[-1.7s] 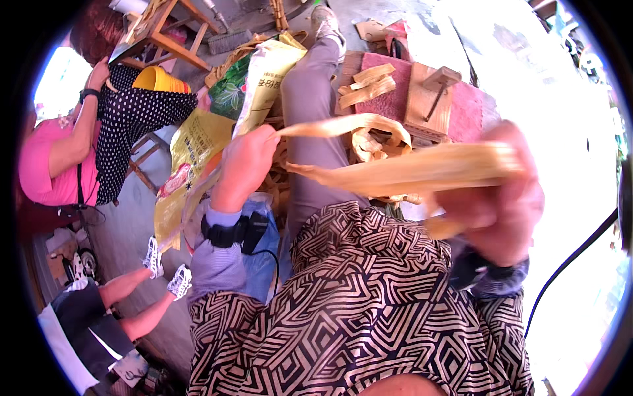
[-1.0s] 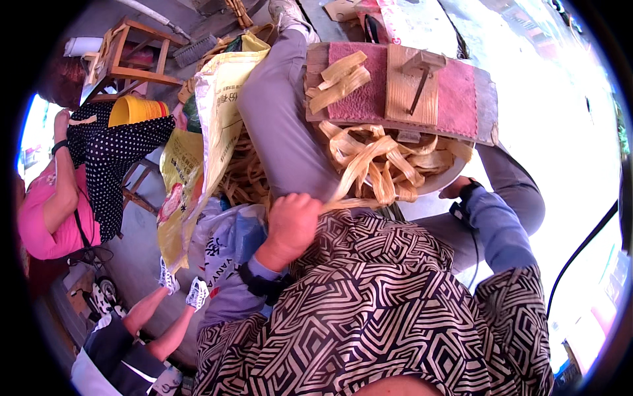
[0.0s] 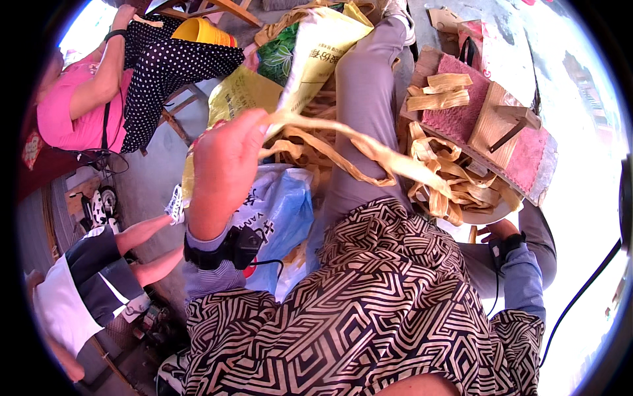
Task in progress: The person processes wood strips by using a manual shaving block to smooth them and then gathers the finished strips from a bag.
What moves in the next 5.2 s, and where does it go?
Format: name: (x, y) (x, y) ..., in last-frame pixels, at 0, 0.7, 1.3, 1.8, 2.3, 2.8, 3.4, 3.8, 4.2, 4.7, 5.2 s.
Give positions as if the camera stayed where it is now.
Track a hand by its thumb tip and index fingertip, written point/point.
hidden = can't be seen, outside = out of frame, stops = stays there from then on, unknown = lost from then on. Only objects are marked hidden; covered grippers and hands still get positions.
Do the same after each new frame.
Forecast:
long pale wood strip: (346, 134) (540, 265) (476, 225) (466, 213) (467, 228) (465, 229) (466, 221) (467, 221) (468, 220) (469, 220) (471, 226)
yellow and green printed sack: (272, 79) (272, 79) (272, 79) (272, 96) (195, 111) (279, 83) (213, 109) (231, 135) (246, 135) (233, 142) (230, 129)
tangled bunch of wood strips: (315, 124) (315, 124) (315, 124) (315, 124) (315, 124) (337, 12) (319, 41) (309, 137) (342, 103) (335, 85) (335, 85)
left hand: (261, 132)/(266, 118) (603, 176)/(609, 162) (354, 183)/(352, 145) (349, 101)/(340, 87) (294, 24)/(277, 25) (351, 38)/(324, 23) (309, 50)/(310, 50) (298, 188)/(296, 185) (314, 131)/(313, 126) (286, 126)/(277, 111) (314, 40)/(291, 32)
right hand: (479, 220)/(477, 217) (449, 253)/(457, 229) (502, 238)/(498, 233) (480, 219)/(481, 222) (483, 219)/(480, 221) (479, 211)/(475, 214) (481, 219)/(479, 226) (481, 217)/(476, 219) stops

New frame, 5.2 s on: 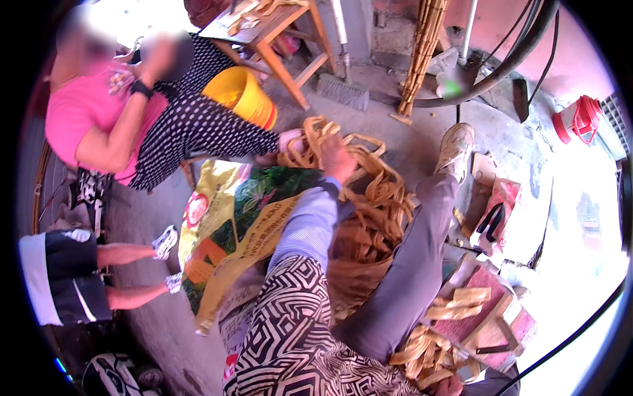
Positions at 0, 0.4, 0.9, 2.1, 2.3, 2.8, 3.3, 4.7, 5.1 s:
long pale wood strip: (435, 377) (435, 383) (434, 374) (426, 381) (432, 378) (442, 376) (434, 375) (442, 388) (447, 378)
yellow and green printed sack: (242, 228) (242, 228) (242, 228) (292, 248) (294, 275) stops
tangled bunch of wood strips: (368, 213) (364, 198) (346, 223) hidden hidden hidden hidden hidden hidden
left hand: (356, 156)/(336, 135) (331, 168)/(326, 158) (330, 204)/(322, 182) (385, 207)/(387, 204) (370, 210)/(365, 202) (438, 307)/(447, 286) (465, 285)/(470, 281) (436, 386)/(441, 380) (458, 375)/(460, 370)
right hand: (447, 371)/(442, 373) (447, 372)/(441, 375) (444, 375)/(440, 375) (434, 388)/(436, 379) (438, 385)/(438, 376) (450, 380)/(454, 375) (439, 382)/(442, 374) (447, 393)/(453, 389) (460, 369)/(458, 365)

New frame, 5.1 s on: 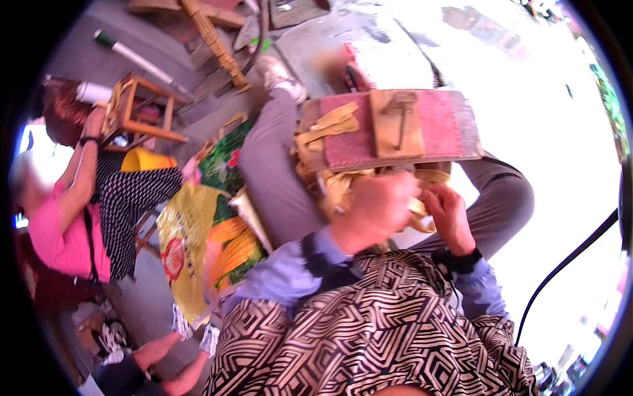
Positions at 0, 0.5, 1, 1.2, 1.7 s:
long pale wood strip: (416, 208) (403, 228) (396, 225) (415, 222) (426, 180)
left hand: (405, 188)/(402, 183) (313, 154)/(312, 151) (369, 169)/(367, 158) (414, 213)/(413, 209) (426, 201)/(437, 186)
right hand: (428, 194)/(427, 194) (417, 216)/(423, 218) (411, 205)/(417, 210) (415, 216)/(421, 220) (423, 168)/(426, 150)

